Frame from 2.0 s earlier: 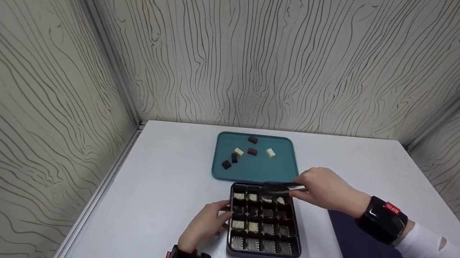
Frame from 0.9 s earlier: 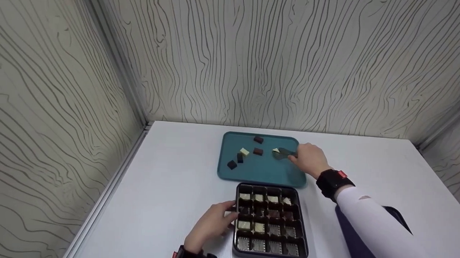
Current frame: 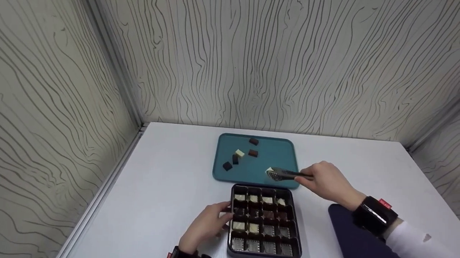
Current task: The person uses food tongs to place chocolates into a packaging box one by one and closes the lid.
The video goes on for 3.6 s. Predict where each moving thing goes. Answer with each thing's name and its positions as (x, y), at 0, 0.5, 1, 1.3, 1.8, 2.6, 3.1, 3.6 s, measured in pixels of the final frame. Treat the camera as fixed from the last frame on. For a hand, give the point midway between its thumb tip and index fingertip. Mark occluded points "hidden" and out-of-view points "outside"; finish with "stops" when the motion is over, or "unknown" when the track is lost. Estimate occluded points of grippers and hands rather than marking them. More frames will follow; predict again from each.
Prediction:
metal food tongs: (290, 175) (294, 215) (289, 221) (282, 224) (277, 224) (280, 169) (257, 155) (251, 153)
white chocolate piece: (270, 171) (269, 215) (271, 226) (269, 227) stops
right hand: (303, 188) (313, 225) (306, 229) (298, 227) (292, 228) (291, 183) (269, 166) (263, 163)

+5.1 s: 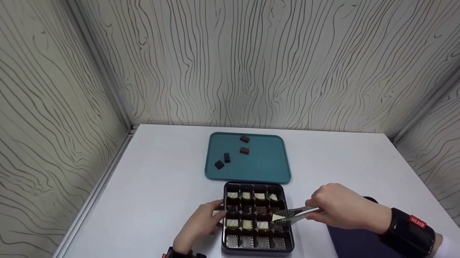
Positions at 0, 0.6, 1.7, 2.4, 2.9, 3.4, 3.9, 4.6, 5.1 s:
metal food tongs: (299, 214) (295, 216) (289, 215) (284, 175) (250, 158) (237, 156) (240, 154) (255, 165) (256, 215)
dark chocolate piece: (226, 158) (226, 158) (226, 158) (226, 158) (226, 158) (226, 158) (230, 155) (237, 164) (235, 218)
right hand: (317, 222) (310, 224) (306, 220) (297, 186) (264, 169) (249, 166) (253, 163) (271, 177) (277, 221)

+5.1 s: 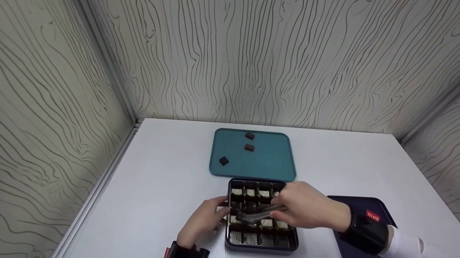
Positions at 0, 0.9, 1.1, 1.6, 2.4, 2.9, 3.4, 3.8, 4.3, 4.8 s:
metal food tongs: (262, 213) (240, 231) (240, 234) (249, 225) (280, 163) (263, 149) (256, 151) (263, 163) (267, 166) (275, 176)
dark chocolate piece: (240, 215) (234, 232) (234, 235) stops
brown chocolate piece: (249, 148) (249, 148) (249, 148) (249, 148) (249, 148) (249, 148) (245, 151) (252, 166) (253, 167) (254, 177)
right hand: (283, 220) (255, 233) (252, 235) (267, 227) (292, 178) (276, 162) (271, 161) (278, 168) (280, 171) (293, 189)

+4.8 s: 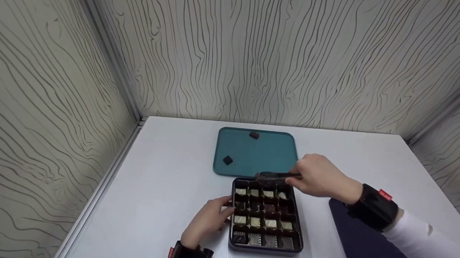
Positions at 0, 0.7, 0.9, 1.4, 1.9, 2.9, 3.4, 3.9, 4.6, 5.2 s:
metal food tongs: (280, 177) (274, 231) (270, 232) (261, 234) (257, 234) (293, 176) (282, 150) (267, 137) (282, 160) (288, 168)
brown chocolate piece: (259, 177) (256, 235) (255, 235) (254, 238) stops
brown chocolate piece: (254, 135) (254, 135) (254, 135) (254, 135) (254, 135) (254, 135) (254, 135) (254, 135) (266, 162) (274, 170)
right hand: (299, 190) (294, 238) (292, 237) (276, 236) (273, 239) (307, 192) (294, 165) (279, 151) (296, 170) (304, 176)

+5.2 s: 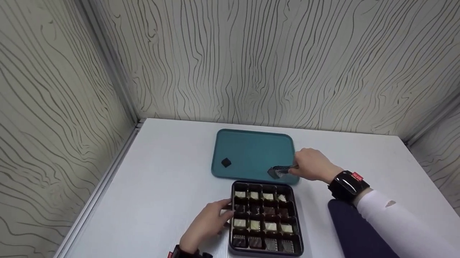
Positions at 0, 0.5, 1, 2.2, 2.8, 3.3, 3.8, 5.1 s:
metal food tongs: (286, 170) (292, 173) (285, 167) (295, 224) (285, 239) (278, 242) (277, 243) (249, 165)
brown chocolate piece: (272, 173) (274, 176) (273, 170) (273, 232) (270, 243) stops
right hand: (302, 178) (309, 184) (301, 171) (315, 231) (306, 243) (293, 239) (291, 243) (264, 177)

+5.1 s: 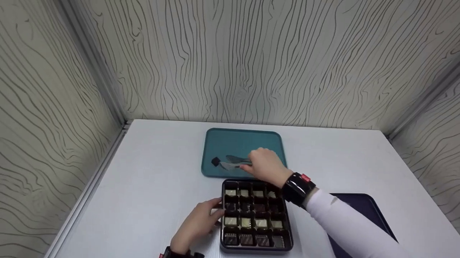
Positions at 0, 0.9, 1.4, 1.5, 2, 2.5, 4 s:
metal food tongs: (239, 163) (229, 159) (233, 158) (241, 159) (293, 197) (299, 229) (293, 232)
dark square chocolate piece: (216, 161) (217, 161) (220, 161) (226, 162) (270, 199) (280, 234) (279, 241)
right hand: (254, 174) (240, 167) (249, 167) (257, 170) (313, 208) (316, 236) (312, 235)

